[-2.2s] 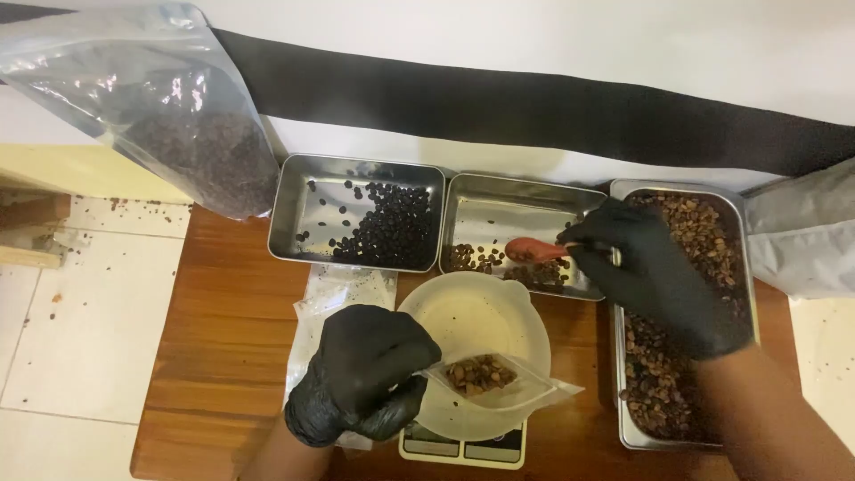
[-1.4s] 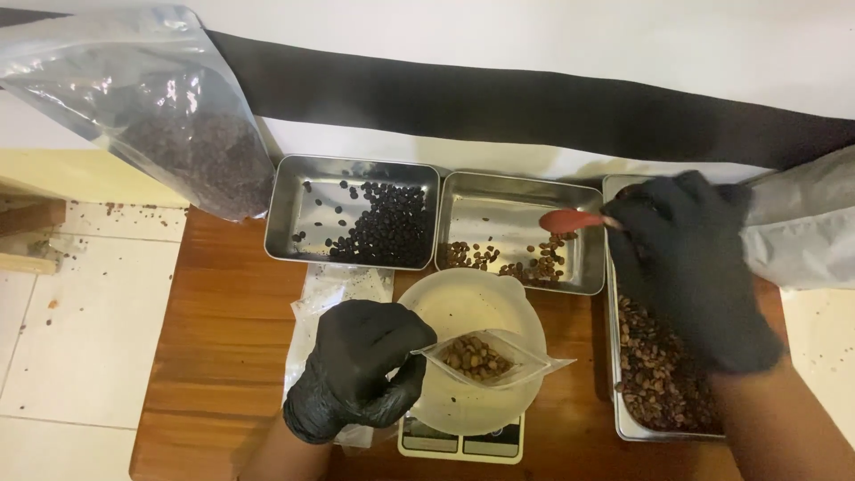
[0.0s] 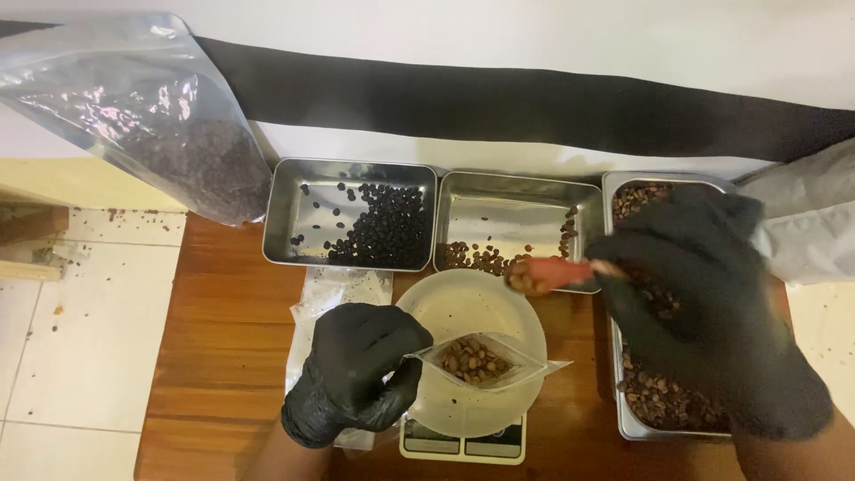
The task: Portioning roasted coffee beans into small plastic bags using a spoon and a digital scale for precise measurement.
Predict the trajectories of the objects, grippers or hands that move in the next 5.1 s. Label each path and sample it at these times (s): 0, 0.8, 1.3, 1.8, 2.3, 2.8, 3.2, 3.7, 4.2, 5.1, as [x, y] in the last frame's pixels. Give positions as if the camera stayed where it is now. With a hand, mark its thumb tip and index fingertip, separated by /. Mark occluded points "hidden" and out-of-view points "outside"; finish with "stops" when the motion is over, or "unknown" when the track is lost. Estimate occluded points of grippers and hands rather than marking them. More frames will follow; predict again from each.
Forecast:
red spoon: [558, 273] [559, 232] [522, 267] [553, 252] [579, 230] [577, 249] [553, 265] [523, 242] [484, 226] [499, 230]
right hand: [603, 260]/[600, 262] [593, 232]/[586, 234] [542, 273]/[536, 266] [589, 252]/[589, 261] [634, 235]/[614, 229] [604, 229]/[610, 245] [589, 270]/[567, 260] [558, 236]/[536, 236] [491, 233]/[484, 224] [510, 226]/[505, 220]

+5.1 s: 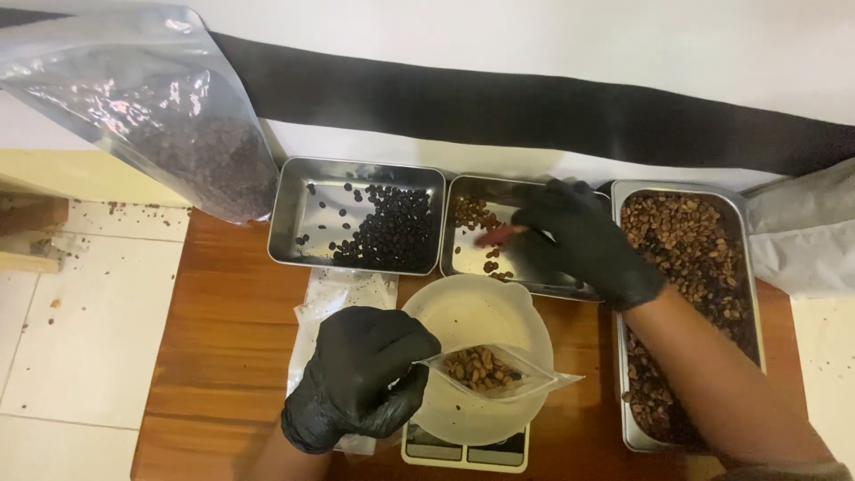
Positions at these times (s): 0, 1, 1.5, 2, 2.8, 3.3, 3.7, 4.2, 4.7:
red spoon: [505, 234] [497, 254] [501, 230] [539, 218] [476, 226] [528, 231] [556, 323] [552, 230] [477, 223]
small clear bag of coffee beans: [489, 371] [490, 367] [490, 370] [493, 370] [492, 370] [494, 362] [495, 353] [491, 363] [487, 371]
right hand: [517, 230]/[512, 224] [504, 259]/[481, 263] [512, 224]/[510, 208] [566, 230]/[562, 234] [485, 247]/[483, 251] [553, 243]/[543, 235] [600, 327]/[590, 318] [583, 254]/[570, 236] [476, 223]/[458, 205]

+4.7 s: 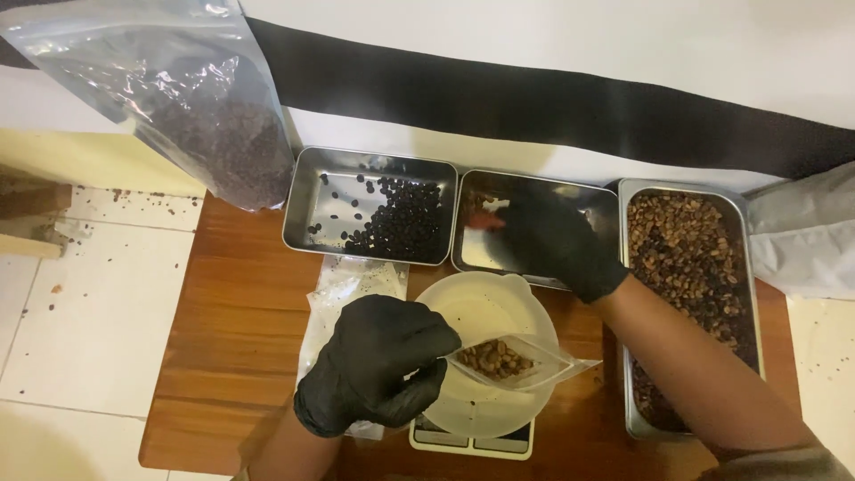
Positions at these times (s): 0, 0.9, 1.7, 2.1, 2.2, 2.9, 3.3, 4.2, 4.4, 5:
red spoon: [488, 220] [523, 214] [478, 216] [512, 212] [522, 213] [559, 311] [563, 220] [513, 214] [518, 218] [537, 213]
small clear bag of coffee beans: [504, 361] [504, 358] [509, 361] [509, 359] [509, 358] [508, 337] [505, 354] stops
left hand: [434, 363]/[446, 357] [433, 366]/[441, 359] [439, 368]/[453, 356] [442, 367]/[464, 345] [442, 366]/[462, 346] [439, 344]/[452, 335] [435, 359]/[453, 350] stops
right hand: [486, 221]/[469, 202] [535, 225]/[540, 235] [488, 231]/[485, 239] [526, 223]/[522, 236] [537, 224]/[543, 247] [626, 324]/[605, 310] [589, 244]/[583, 245] [530, 214]/[518, 197] [546, 212]/[530, 206] [555, 223]/[551, 228]

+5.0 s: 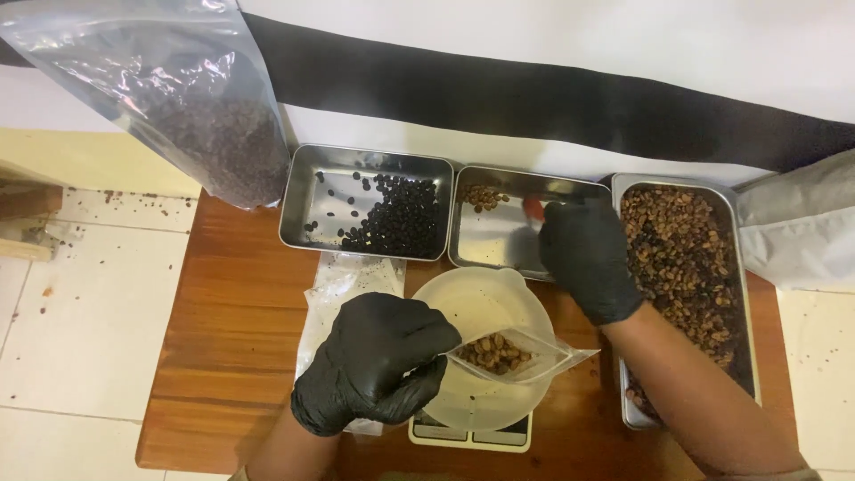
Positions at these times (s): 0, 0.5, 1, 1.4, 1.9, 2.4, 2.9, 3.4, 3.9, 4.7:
red spoon: [534, 211] [490, 208] [475, 211] [520, 207] [568, 301] [664, 323] [592, 442] [584, 433] [582, 433] [563, 422]
small clear bag of coffee beans: [504, 355] [509, 355] [510, 356] [507, 349] [505, 334] [494, 318] [482, 310] stops
left hand: [438, 358]/[455, 348] [437, 366]/[453, 352] [440, 365]/[452, 354] [440, 360]/[463, 343] [437, 347]/[467, 328] [445, 304]/[451, 303] [422, 265]/[419, 268] [380, 254]/[381, 276] [371, 247]/[374, 274] [427, 256]/[425, 275]
right hand: [552, 221]/[548, 226] [496, 229]/[500, 233] [486, 227]/[484, 242] [529, 211]/[528, 226] [609, 306]/[598, 301] [698, 333]/[694, 329] [613, 448]/[610, 446] [591, 437]/[579, 439] [587, 449]/[578, 439] [583, 443]/[571, 416]

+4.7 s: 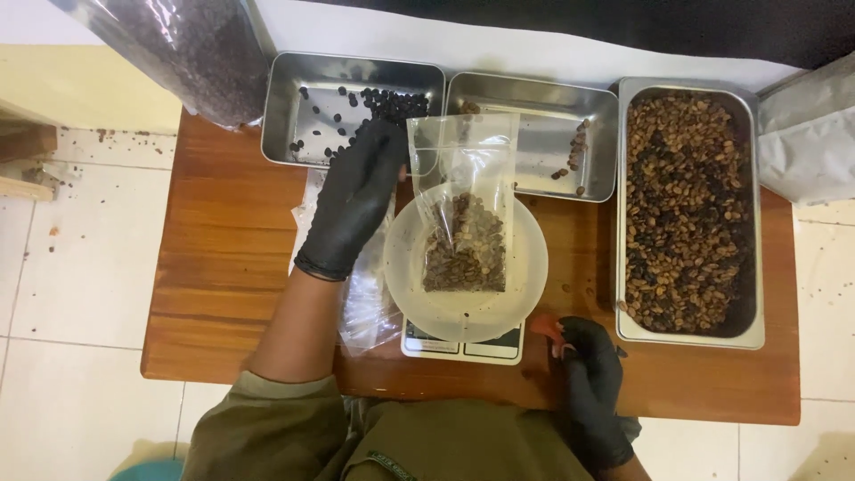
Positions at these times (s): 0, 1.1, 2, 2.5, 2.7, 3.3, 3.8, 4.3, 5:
red spoon: [552, 331] [555, 340] [578, 250] [543, 274] [552, 276] [581, 209] [590, 118] [599, 152] [576, 296]
small clear bag of coffee beans: [464, 207] [507, 254] [553, 266] [551, 277] [548, 274] [517, 251] [470, 227] [452, 216] [454, 214]
left hand: [402, 139]/[402, 165] [468, 210]/[493, 201] [535, 256]/[566, 213] [523, 269]/[546, 223] [517, 265]/[546, 217] [474, 243]/[500, 197] [426, 176]/[444, 156] [369, 147]/[384, 126] [365, 271]/[308, 210]
right hand: [571, 350]/[560, 325] [570, 344]/[561, 338] [655, 296]/[637, 258] [591, 270]/[581, 262] [588, 259]/[570, 256] [645, 181]/[626, 170] [642, 108]/[641, 111] [664, 170]/[664, 174] [590, 308]/[578, 313]

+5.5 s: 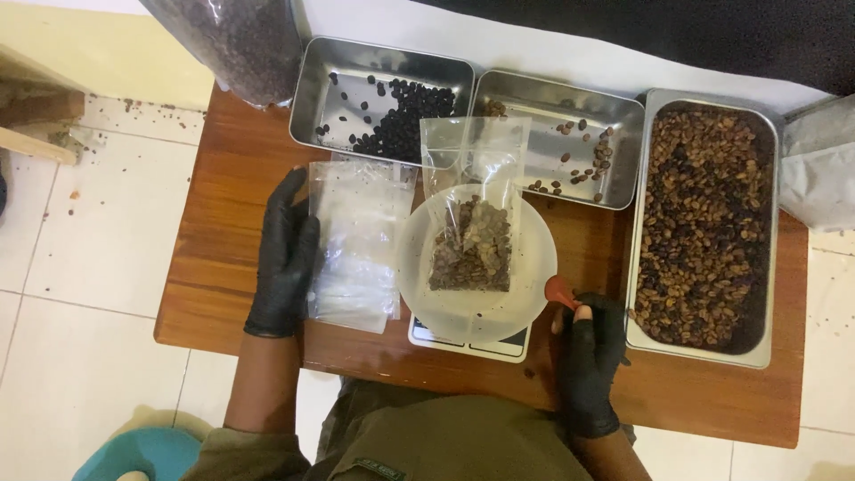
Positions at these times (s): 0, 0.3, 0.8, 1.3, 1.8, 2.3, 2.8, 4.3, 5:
red spoon: [565, 297] [569, 298] [592, 303] [583, 320] [656, 252] [553, 205] [497, 234] [596, 130] [526, 402]
small clear bag of coffee beans: [473, 208] [473, 208] [473, 208] [473, 208] [475, 214] [489, 245] [471, 256] [501, 251] [490, 224]
translucent plastic bowl: [477, 263] [477, 263] [477, 263] [477, 263] [477, 263] [477, 263] [477, 263] [472, 318] [473, 302]
left hand: [314, 219]/[300, 175] [307, 217]/[303, 187] [310, 216]/[308, 187] [316, 201]/[317, 166] [434, 168]/[432, 116] [441, 205]/[451, 193] [438, 220]/[446, 212] [460, 203]/[469, 191] [451, 151]/[456, 132]
right hand: [588, 308]/[570, 314] [591, 308]/[573, 310] [600, 312]/[585, 320] [597, 323]/[580, 324] [704, 271]/[688, 265] [620, 213]/[612, 195] [524, 227]/[545, 248] [651, 88]/[649, 108] [580, 377]/[557, 365]

